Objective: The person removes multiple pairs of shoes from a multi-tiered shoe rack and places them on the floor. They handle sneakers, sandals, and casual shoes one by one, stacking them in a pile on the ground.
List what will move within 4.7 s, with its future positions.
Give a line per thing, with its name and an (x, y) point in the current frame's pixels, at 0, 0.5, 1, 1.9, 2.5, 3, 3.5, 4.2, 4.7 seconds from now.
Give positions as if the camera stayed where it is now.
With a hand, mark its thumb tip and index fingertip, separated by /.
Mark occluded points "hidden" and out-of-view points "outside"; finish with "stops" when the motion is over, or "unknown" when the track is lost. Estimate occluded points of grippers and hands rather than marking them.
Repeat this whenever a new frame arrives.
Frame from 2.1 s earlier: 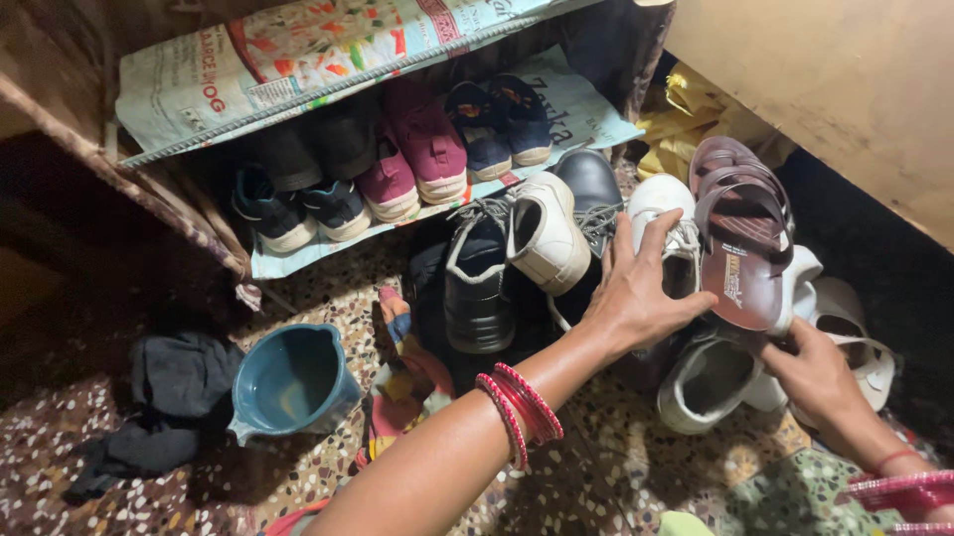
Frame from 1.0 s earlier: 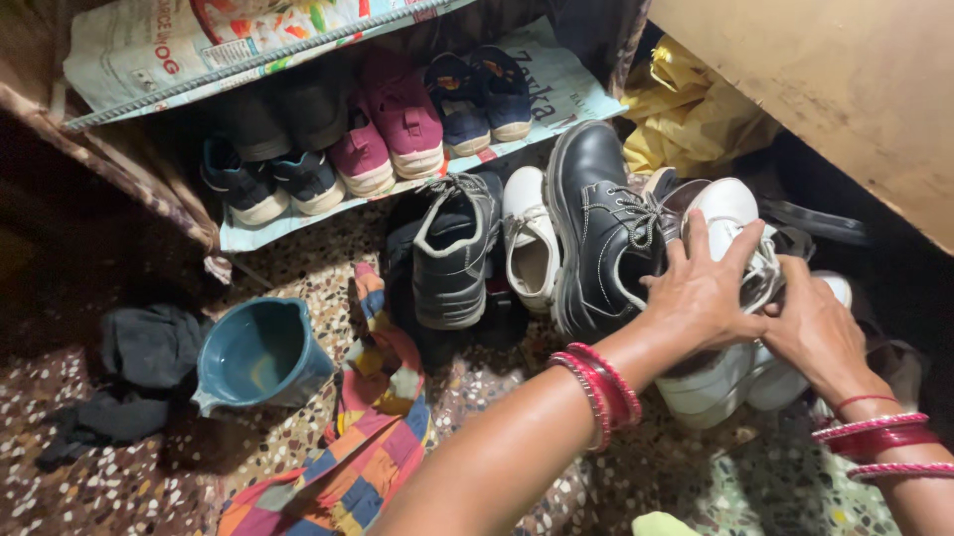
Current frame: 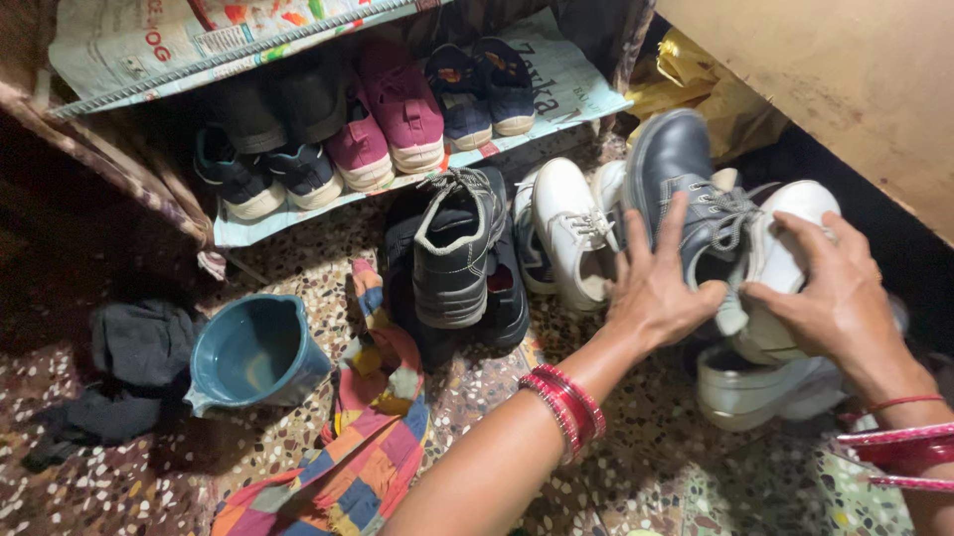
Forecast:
white lace-up shoe: (787, 261) (786, 305) (786, 305) (786, 305) (786, 305) (786, 305) (805, 340) (826, 378) (738, 388)
white lace-up shoe: (574, 231) (581, 225) (575, 264) (623, 268) (747, 288) (729, 290) (729, 290) (712, 257) (700, 255)
black leather work shoe with grey laces: (683, 208) (663, 244) (654, 235) (707, 225) (840, 246) (813, 268) (818, 291) (791, 307) (791, 307)
black leather work shoe with grey laces: (455, 249) (455, 249) (456, 249) (557, 261) (674, 264) (646, 252) (604, 241) stops
black sneaker with red insole: (407, 275) (407, 275) (407, 275) (460, 261) (563, 260) (538, 264) stops
black sneaker with red insole: (504, 290) (504, 290) (504, 290) (505, 271) (609, 236) (582, 230) stops
white thick-soled sneaker: (753, 387) (753, 387) (753, 387) (753, 387) (753, 387) (753, 387) (799, 413) (853, 443) (827, 409)
left hand: (717, 296)/(677, 193) (679, 227)/(653, 198) (449, 207)/(411, 200) (558, 258)/(514, 223) (685, 242)/(619, 219) (728, 340)/(692, 223) (676, 276)/(732, 225) (717, 385)/(765, 293) (687, 367)/(721, 311)
right hand: (748, 294)/(786, 220) (688, 290)/(717, 222) (597, 325)/(569, 216) (647, 327)/(618, 281) (772, 322)/(752, 285) (769, 297)/(785, 242) (795, 328)/(878, 290) (882, 393)/outside (929, 387)/(947, 396)

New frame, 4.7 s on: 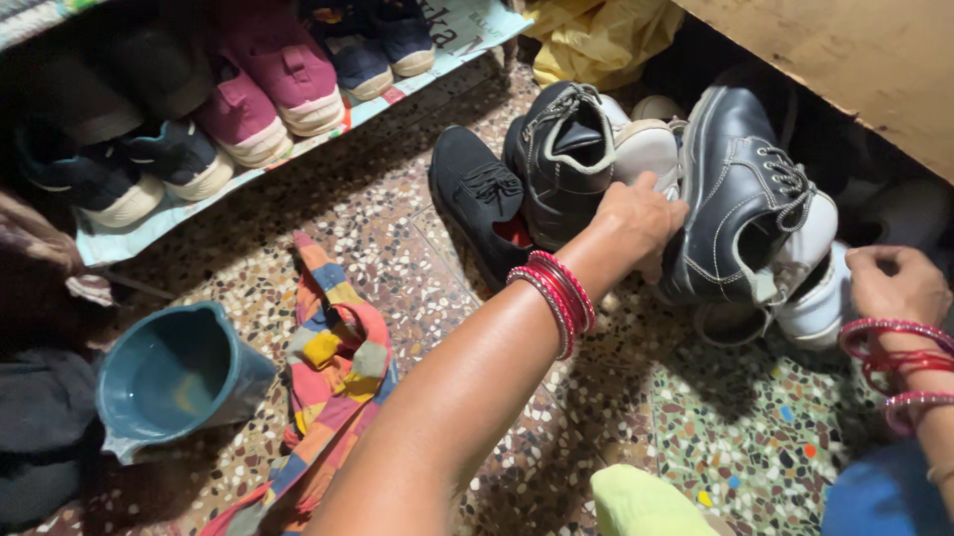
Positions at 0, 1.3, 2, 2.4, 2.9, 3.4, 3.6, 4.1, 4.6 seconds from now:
white lace-up shoe: (645, 164) (621, 164) stops
black leather work shoe with grey laces: (733, 197) (717, 197) (696, 196) (706, 205) (702, 216) (732, 178) stops
white thick-soled sneaker: (817, 305) (817, 305) (817, 305) (777, 322) (789, 338) (789, 338) (789, 338) hidden hidden
left hand: (647, 282)/(669, 220) (752, 212)/(669, 212) (671, 204)/(670, 189) (674, 252)/(662, 228) (672, 251)/(654, 238) (575, 214)/(558, 119) (475, 175)/(461, 76) outside outside
right hand: (854, 252)/(869, 256) (835, 281)/(871, 299) (780, 310)/(823, 315) (768, 306)/(843, 307) (751, 232)/(815, 207) (608, 210)/(682, 108) (555, 184)/(615, 57) (259, 44)/outside (225, 65)/outside

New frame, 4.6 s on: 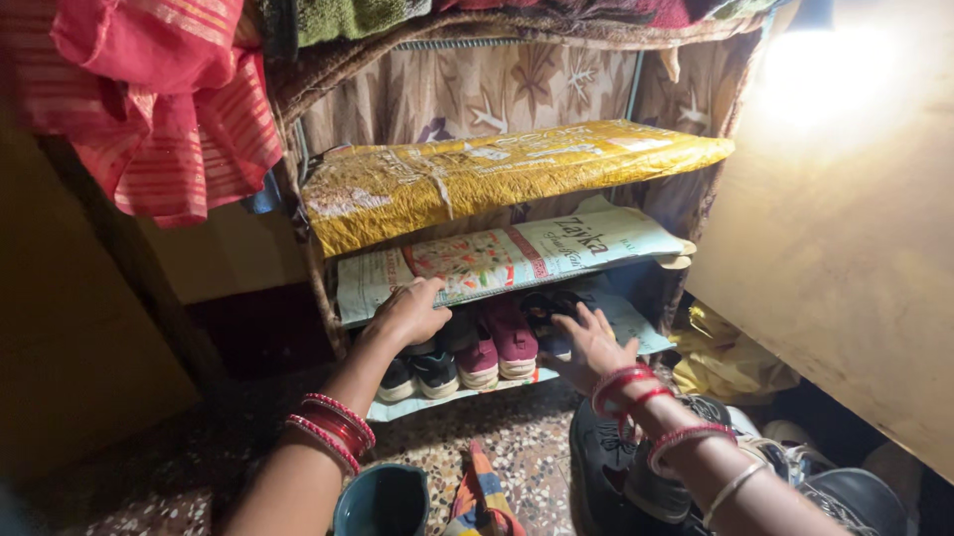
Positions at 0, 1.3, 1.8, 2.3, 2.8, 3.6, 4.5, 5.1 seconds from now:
pale green printed sack liner: (507, 256) (507, 256) (507, 256) (548, 294) (581, 250) (545, 332) (538, 258) (519, 279)
left hand: (445, 311)/(439, 286) (472, 326)/(463, 289) (466, 270)/(462, 256) (484, 306)/(507, 283) (434, 277)/(467, 251) (353, 274)/(363, 272) (368, 268)/(386, 243) (427, 378)/(426, 361)
right hand: (540, 362)/(557, 316) (505, 364)/(515, 313) (519, 351)/(528, 291) (597, 297)/(591, 273) (653, 312)/(639, 280) (681, 296)/(706, 286) (689, 250)/(693, 249) (640, 275)/(654, 249)

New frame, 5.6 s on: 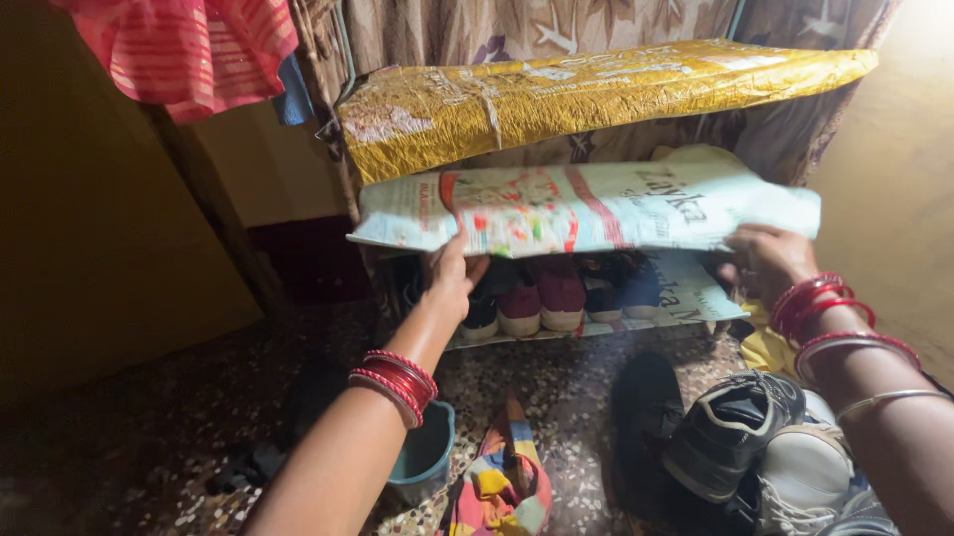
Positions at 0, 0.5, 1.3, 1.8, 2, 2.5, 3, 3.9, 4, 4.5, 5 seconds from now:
pale green printed sack liner: (581, 208) (588, 195) (595, 200) (583, 197) (590, 188) (575, 188) (584, 191) (600, 191) (599, 193) (586, 192) (592, 171)
left hand: (462, 228)/(469, 228) (432, 215)/(436, 218) (418, 250)/(400, 237) (413, 248)/(401, 219) (467, 258)/(438, 189) (481, 231)/(486, 203) (470, 226)/(463, 226) (530, 231)/(546, 226) (529, 247)/(551, 238) (507, 227)/(520, 213) (523, 162)/(541, 150)
right hand: (728, 238)/(729, 230) (741, 205)/(758, 179) (723, 248)/(737, 228) (692, 232)/(705, 220) (690, 206)/(717, 170) (671, 221)/(716, 178) (685, 219)/(716, 183) (720, 210)/(741, 185) (716, 217)/(740, 194) (708, 226)/(758, 178) (670, 201)/(666, 138)

